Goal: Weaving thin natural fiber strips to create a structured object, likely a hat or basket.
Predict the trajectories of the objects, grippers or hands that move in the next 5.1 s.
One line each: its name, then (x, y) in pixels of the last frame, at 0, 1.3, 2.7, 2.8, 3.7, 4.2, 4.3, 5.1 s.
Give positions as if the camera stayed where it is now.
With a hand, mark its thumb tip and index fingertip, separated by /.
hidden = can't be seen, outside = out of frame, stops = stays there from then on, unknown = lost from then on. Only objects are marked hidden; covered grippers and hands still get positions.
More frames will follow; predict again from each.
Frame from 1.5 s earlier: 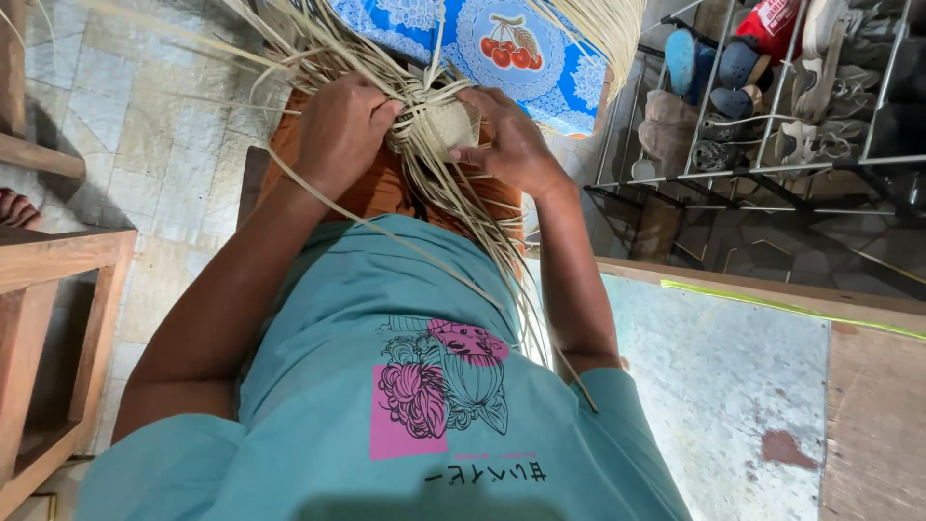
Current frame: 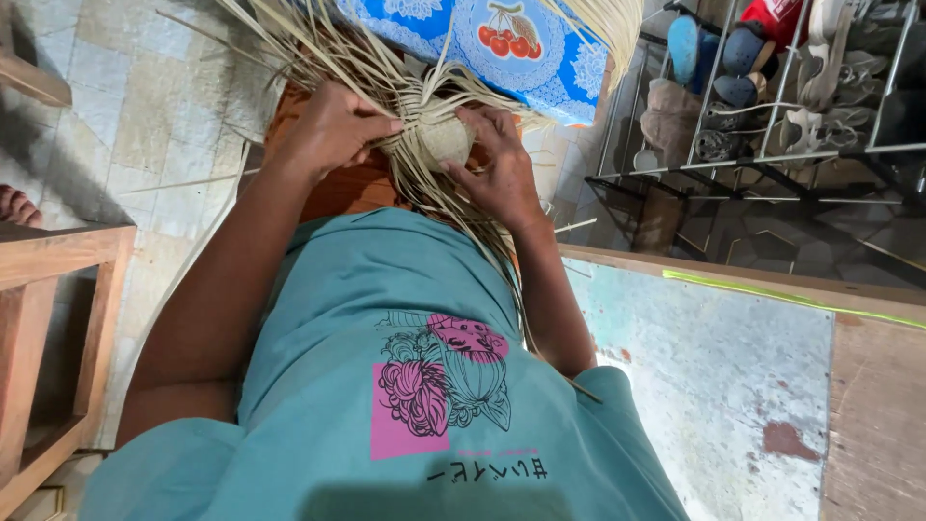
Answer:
partly woven straw basket with loose fiber strips: (437, 130) (410, 130) (431, 124) (431, 124) (434, 127) (423, 137) (417, 141) (425, 140)
left hand: (399, 128)/(396, 131) (395, 141)/(396, 147) (395, 142)/(395, 147) (398, 149)/(396, 150) (399, 134)/(399, 143) (402, 137)/(401, 144) (398, 132)/(387, 151) (398, 133)/(400, 130)
right hand: (443, 167)/(458, 113) (407, 126)/(407, 113) (406, 166)/(415, 187) (407, 162)/(412, 183) (423, 178)/(421, 180) (377, 109)/(378, 122) (360, 105)/(366, 117) (402, 122)/(396, 123)

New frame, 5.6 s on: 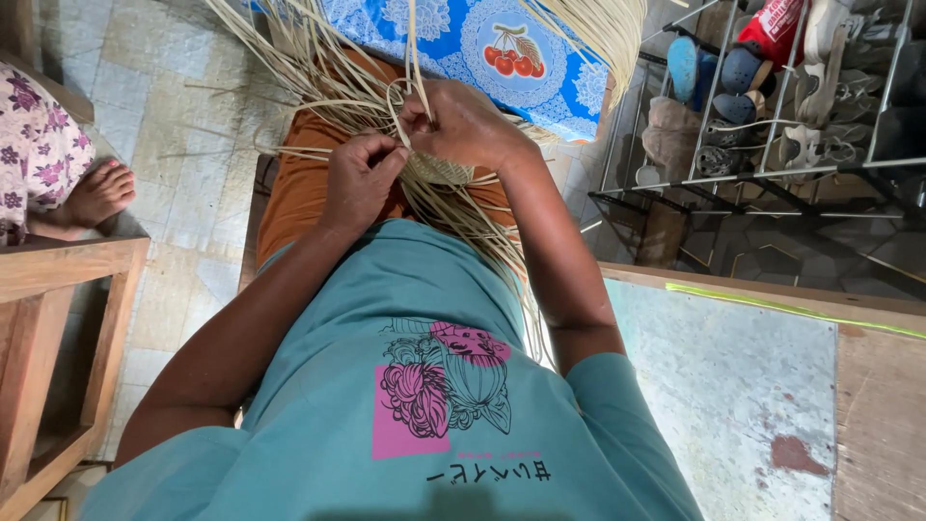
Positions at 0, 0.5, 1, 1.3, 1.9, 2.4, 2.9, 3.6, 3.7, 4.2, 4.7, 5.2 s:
partly woven straw basket with loose fiber strips: (431, 153) (435, 156) (430, 153) (428, 140) (437, 138) (447, 151) (445, 149) (449, 145) (449, 145) (442, 157) (440, 155) (433, 154)
left hand: (405, 149)/(407, 158) (409, 152)/(411, 161) (408, 149)/(409, 162) (395, 147)/(400, 153) (404, 141)/(405, 151) (416, 146)/(411, 155) (420, 150)/(412, 167) (426, 155)/(422, 170) (427, 156)/(422, 169) (427, 158)/(417, 174) (419, 151)/(402, 172) (416, 157)/(389, 173)
right hand: (420, 136)/(415, 140) (414, 135)/(419, 143) (395, 121)/(396, 125) (419, 167)/(430, 166) (447, 183)/(460, 195) (466, 186)/(477, 214) (445, 184)/(456, 204) (441, 186)/(445, 184) (437, 184)/(447, 187) (425, 129)/(444, 145) (440, 154)/(440, 148) (414, 132)/(431, 127)

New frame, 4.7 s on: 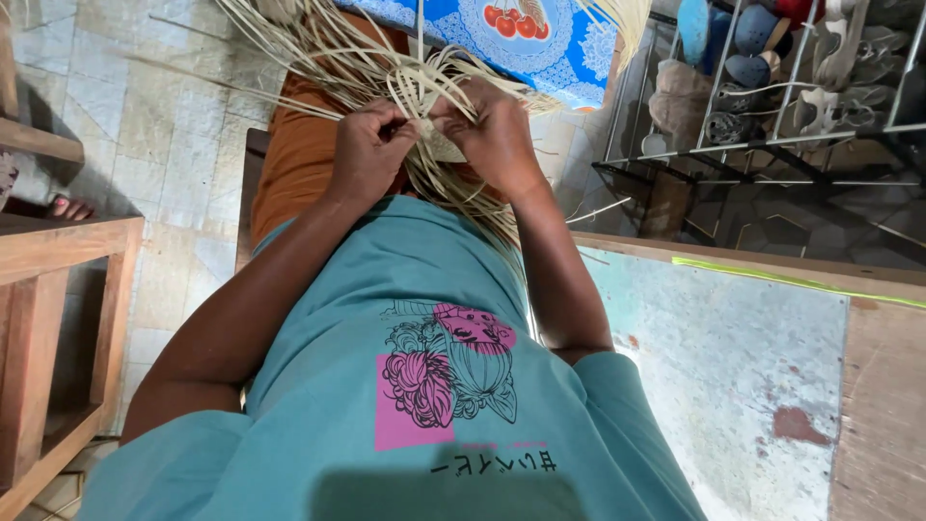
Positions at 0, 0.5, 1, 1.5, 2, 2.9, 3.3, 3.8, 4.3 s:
partly woven straw basket with loose fiber strips: (437, 124) (429, 124) (432, 115) (440, 123) (435, 113) (434, 116) (467, 82) (420, 113) (432, 112)
left hand: (415, 121)/(397, 144) (411, 127)/(383, 145) (409, 109)/(410, 128) (414, 115)/(408, 135) (404, 104)/(402, 126) (405, 101)/(403, 121) (453, 86)/(433, 99) (415, 89)/(407, 112) (416, 105)/(406, 120)
right hand: (437, 123)/(437, 117) (409, 100)/(426, 94) (429, 131)/(431, 138) (743, 42)/(618, 1) (487, 228)/(493, 235) (434, 165)/(444, 75) (454, 116)/(485, 52) (440, 125)/(444, 99) (509, 122)/(472, 69)

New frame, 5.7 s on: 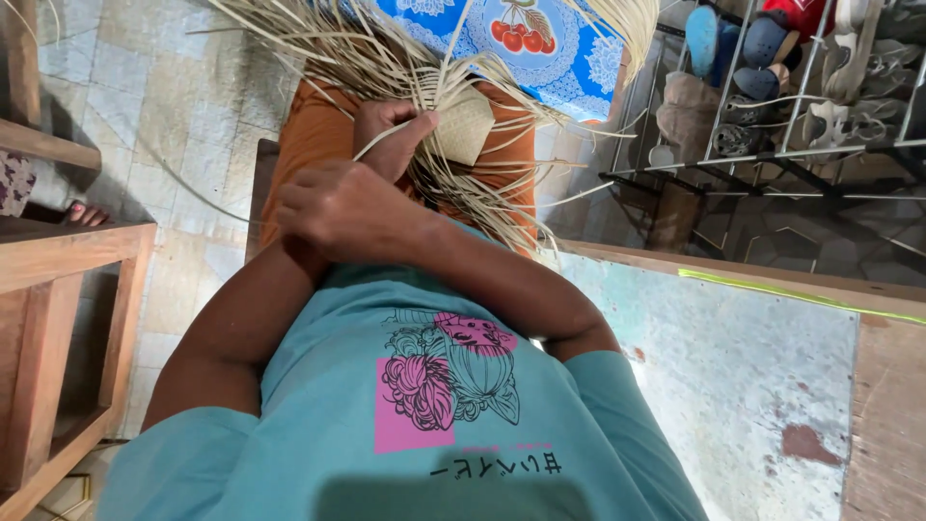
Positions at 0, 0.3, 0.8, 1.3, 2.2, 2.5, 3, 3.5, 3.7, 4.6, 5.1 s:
partly woven straw basket with loose fiber strips: (456, 123) (444, 120) (446, 135) (442, 135) (435, 119) (435, 125) (438, 123) (441, 121) (442, 122) (428, 131) (431, 136)
left hand: (435, 109)/(426, 136) (389, 106)/(396, 110) (412, 116)/(400, 113) (407, 130)/(404, 131) (398, 134)/(404, 142) (397, 145)/(400, 144) (400, 138)/(403, 140) (403, 133)/(405, 136) (403, 134)/(406, 137) (408, 138)/(406, 143) (405, 140)/(405, 147)
right hand: (291, 196)/(301, 209) (447, 102)/(451, 87) (446, 156)/(459, 111) (445, 153)/(457, 115) (401, 156)/(404, 166) (409, 163)/(413, 176) (419, 165)/(427, 168) (420, 167)/(431, 172) (419, 165)/(417, 174) (408, 121)/(409, 137) (403, 93)/(412, 101)

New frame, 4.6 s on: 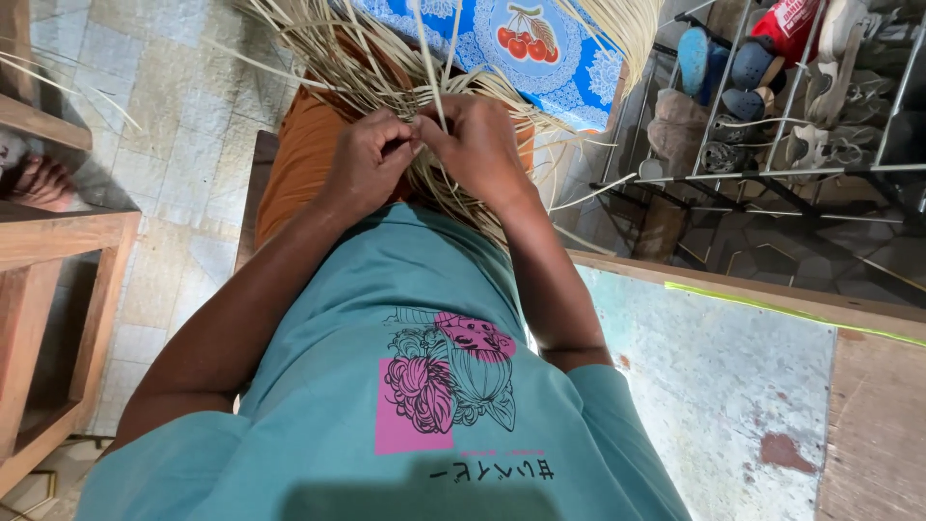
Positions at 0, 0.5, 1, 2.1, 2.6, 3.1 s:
right hand: (418, 122)/(419, 138) (414, 94)/(422, 103) (408, 102)/(404, 104) (431, 171)/(438, 172) (440, 105)/(444, 117) (426, 127)/(425, 121)

